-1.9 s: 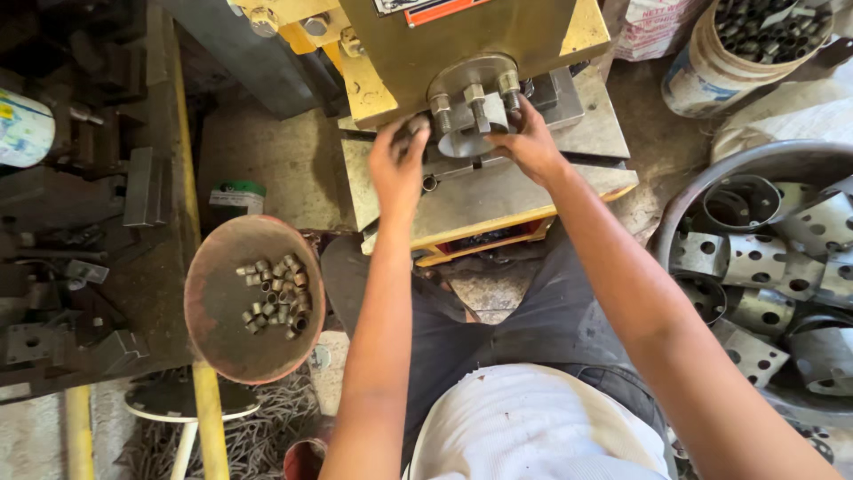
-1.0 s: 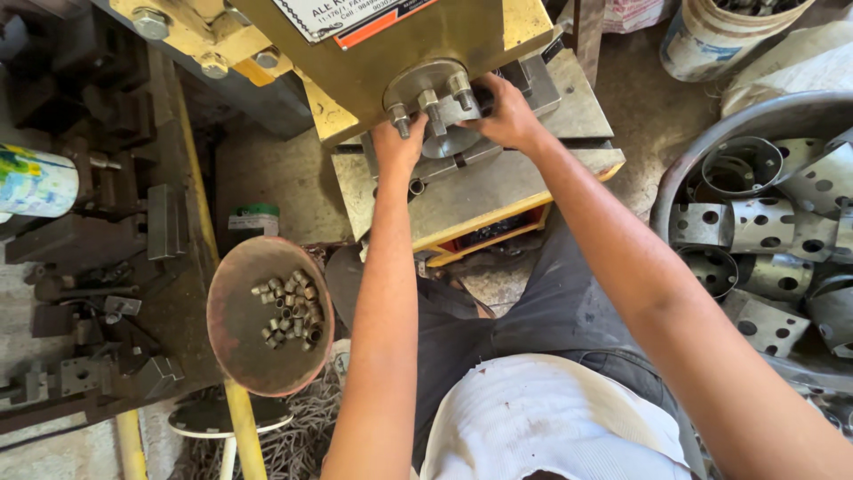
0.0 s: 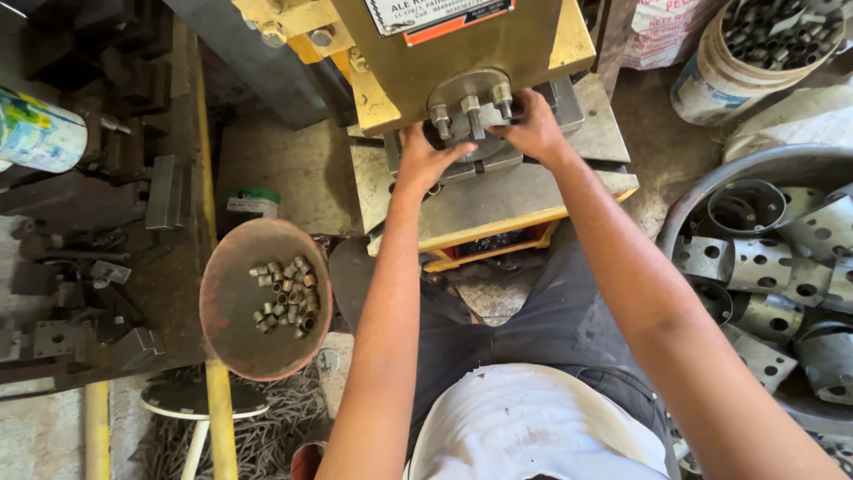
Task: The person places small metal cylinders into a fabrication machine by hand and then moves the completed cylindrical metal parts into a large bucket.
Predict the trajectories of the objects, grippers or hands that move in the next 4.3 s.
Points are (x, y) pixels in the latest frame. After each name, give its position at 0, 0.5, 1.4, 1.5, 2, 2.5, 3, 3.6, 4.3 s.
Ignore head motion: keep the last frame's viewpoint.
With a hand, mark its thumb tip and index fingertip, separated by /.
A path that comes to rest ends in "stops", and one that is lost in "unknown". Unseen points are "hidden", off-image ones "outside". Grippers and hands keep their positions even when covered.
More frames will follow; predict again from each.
perforated metal cylinder: (477, 131) (477, 126) (514, 148) (498, 148) (482, 127) (487, 122) (478, 125) stops
small metal bushing: hidden hidden hidden hidden (365, 203) (445, 121) (431, 126) hidden hidden
left hand: (475, 149)/(447, 118) (469, 143)/(442, 110) (304, 288)/(285, 285) (303, 294)/(280, 291) (378, 205)/(356, 194) (473, 108)/(444, 108) (450, 110)/(447, 109) (455, 114)/(445, 115) (465, 111)/(448, 103)
right hand: (491, 128)/(501, 99) (492, 132)/(503, 99) (528, 167)/(538, 119) (520, 162)/(531, 109) (497, 136)/(505, 100) (490, 134)/(504, 96) (487, 132)/(514, 82) (483, 134)/(500, 94) (490, 127)/(503, 96)

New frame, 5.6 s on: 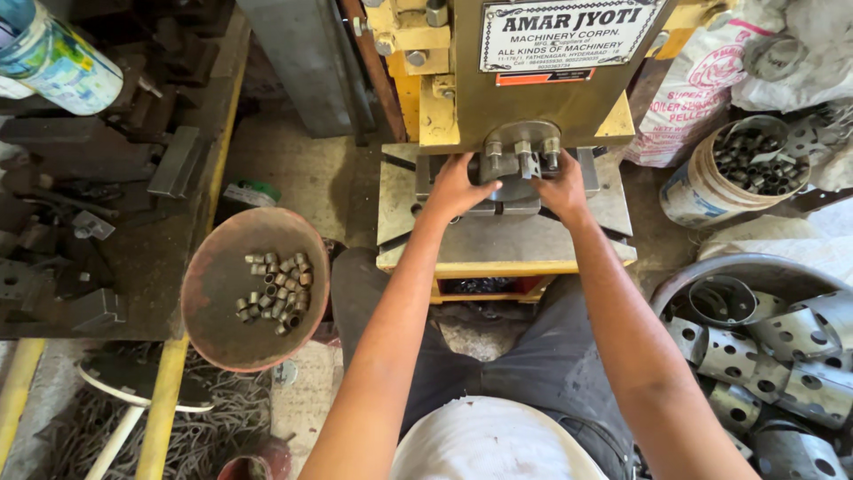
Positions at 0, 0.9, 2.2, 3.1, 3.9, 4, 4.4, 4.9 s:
perforated metal cylinder: (510, 173) (523, 287) (516, 188) (510, 178) (516, 177) (516, 175) (520, 179) (513, 176)
left hand: (496, 187)/(479, 142) (293, 297)/(272, 293) (486, 179)/(474, 159) (500, 160)/(488, 159) (493, 161)/(482, 150) (493, 158)/(481, 151) (501, 157)/(488, 146) (509, 158)/(497, 146)
right hand: (532, 178)/(536, 157) (532, 304)/(537, 268) (525, 208)/(547, 163) (520, 185)/(535, 159) (522, 184)/(537, 155) (523, 184)/(538, 152) (528, 178)/(536, 148) (518, 182)/(539, 152)

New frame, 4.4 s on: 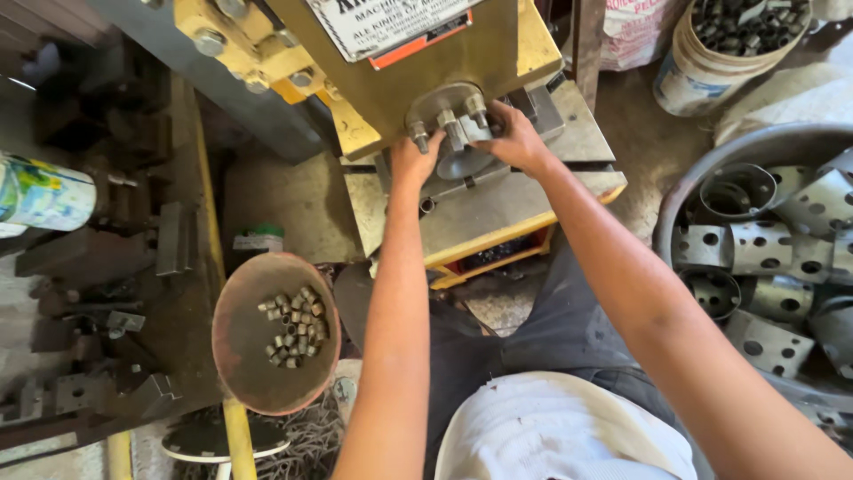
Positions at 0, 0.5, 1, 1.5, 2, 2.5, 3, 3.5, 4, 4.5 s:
perforated metal cylinder: (462, 147) (456, 146) (459, 145) (460, 147) (462, 138) (462, 133) (455, 128) stops
left hand: (441, 130)/(426, 123) (442, 131)/(428, 123) (436, 133)/(426, 133) (436, 132)/(424, 130) (446, 121)/(435, 126) (446, 105)/(431, 101) (434, 105)/(436, 100) (436, 104)/(435, 96) (437, 106)/(430, 103) (439, 141)/(403, 106)
right hand: (469, 144)/(469, 109) (462, 151)/(474, 112) (466, 149)/(479, 113) (467, 146)/(479, 111) (472, 138)/(477, 108) (473, 133)/(474, 98) (466, 125)/(466, 94) stops

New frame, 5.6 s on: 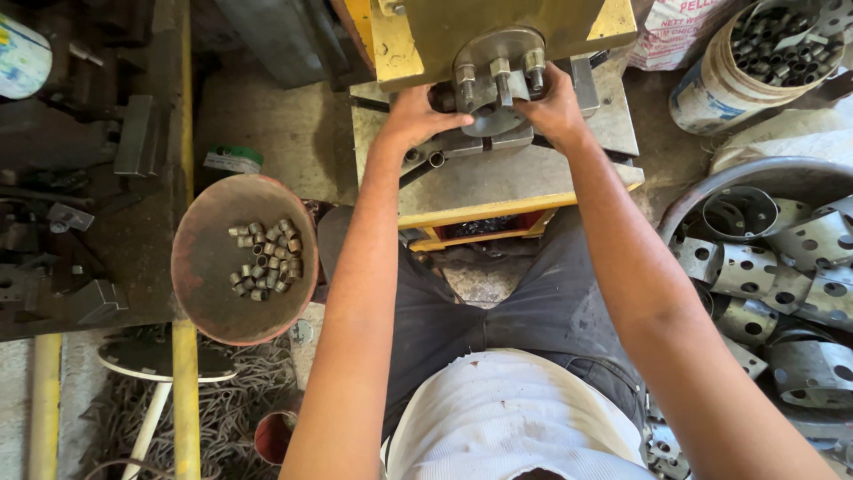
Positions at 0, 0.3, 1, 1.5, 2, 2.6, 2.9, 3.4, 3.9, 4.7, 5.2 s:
perforated metal cylinder: (494, 104) (494, 102) (464, 209) (457, 224) (471, 218) (495, 204) (484, 140) (484, 109) stops
small metal bushing: hidden hidden hidden hidden hidden hidden (313, 209) (437, 106) (433, 104) hidden hidden
left hand: (471, 125)/(446, 72) (469, 132)/(443, 78) (296, 220)/(272, 216) (297, 272)/(287, 262) (310, 243)/(290, 235) (260, 267)/(215, 275) (325, 208)/(312, 197) (471, 103)/(449, 89) (466, 98)/(451, 98) (458, 88)/(443, 106) (460, 93)/(449, 89)
right hand: (510, 104)/(516, 74) (508, 107)/(517, 67) (480, 235)/(497, 175) (473, 238)/(489, 207) (496, 240)/(503, 195) (507, 231)/(531, 176) (505, 166)/(518, 109) (494, 119)/(511, 84) stops

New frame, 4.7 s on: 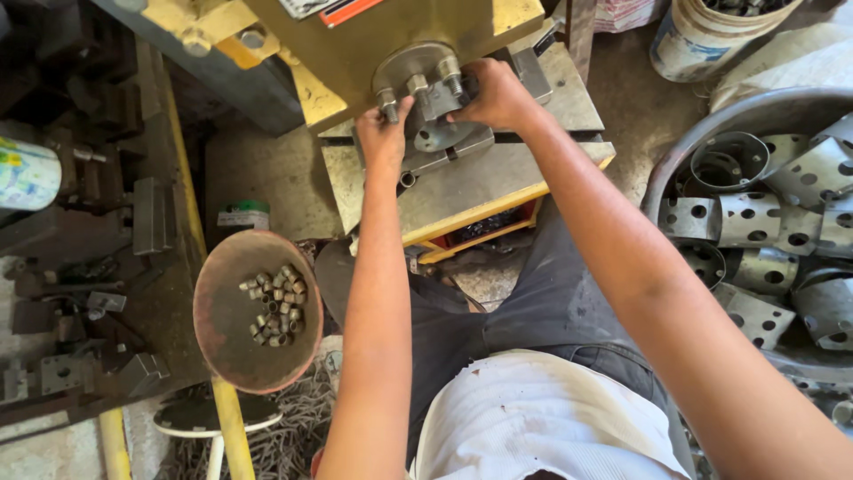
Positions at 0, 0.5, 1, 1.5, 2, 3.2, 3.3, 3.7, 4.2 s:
perforated metal cylinder: (440, 115) (443, 116) (465, 93) (452, 97) (483, 96) (455, 101) (447, 104) (452, 109) (456, 110)
small metal bushing: hidden hidden hidden hidden hidden (275, 272) (295, 236) (406, 105) hidden
left hand: (411, 98)/(402, 118) (414, 102)/(404, 100) (419, 106)/(397, 89) (381, 143)/(363, 131) (268, 349)/(256, 349) (270, 274)/(259, 267) (289, 238)/(288, 224) (432, 94)/(411, 92) (434, 92)/(420, 88)
right hand: (451, 119)/(458, 78) (454, 121)/(461, 79) (469, 99)/(479, 58) (469, 104)/(478, 63) (483, 100)/(494, 94) (477, 107)/(504, 51) (465, 106)/(482, 60) (461, 111)/(469, 75) (463, 120)/(466, 75)

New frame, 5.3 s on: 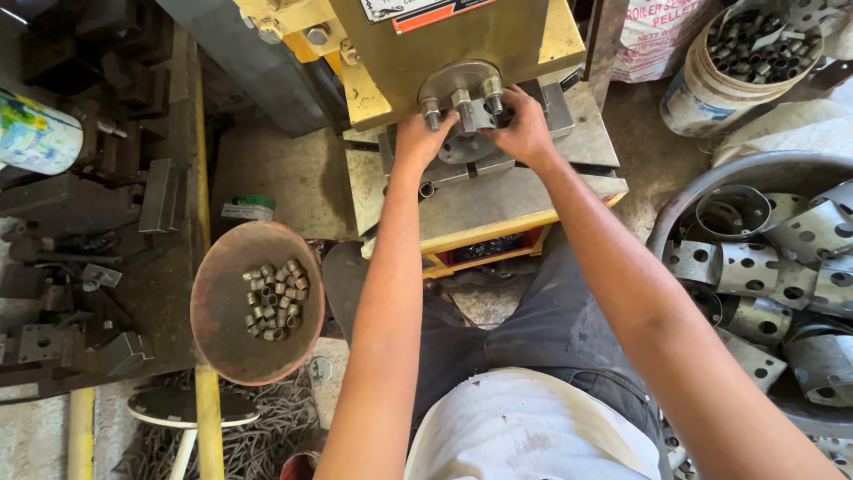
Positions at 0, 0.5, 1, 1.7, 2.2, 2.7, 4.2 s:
perforated metal cylinder: (469, 131) (468, 131) (468, 132) (471, 139) (721, 287) outside hidden
left hand: (458, 113)/(444, 106) (464, 148)/(440, 110) (462, 148)/(445, 119) (471, 175)/(441, 135) (566, 294)/(565, 245) (612, 314)/(628, 271) (296, 321)/(286, 320)
right hand: (479, 130)/(488, 106) (481, 130)/(489, 106) (480, 133)/(489, 110) (497, 157)/(505, 109) (730, 324)/(726, 312) (829, 386)/outside (448, 308)/(441, 255)

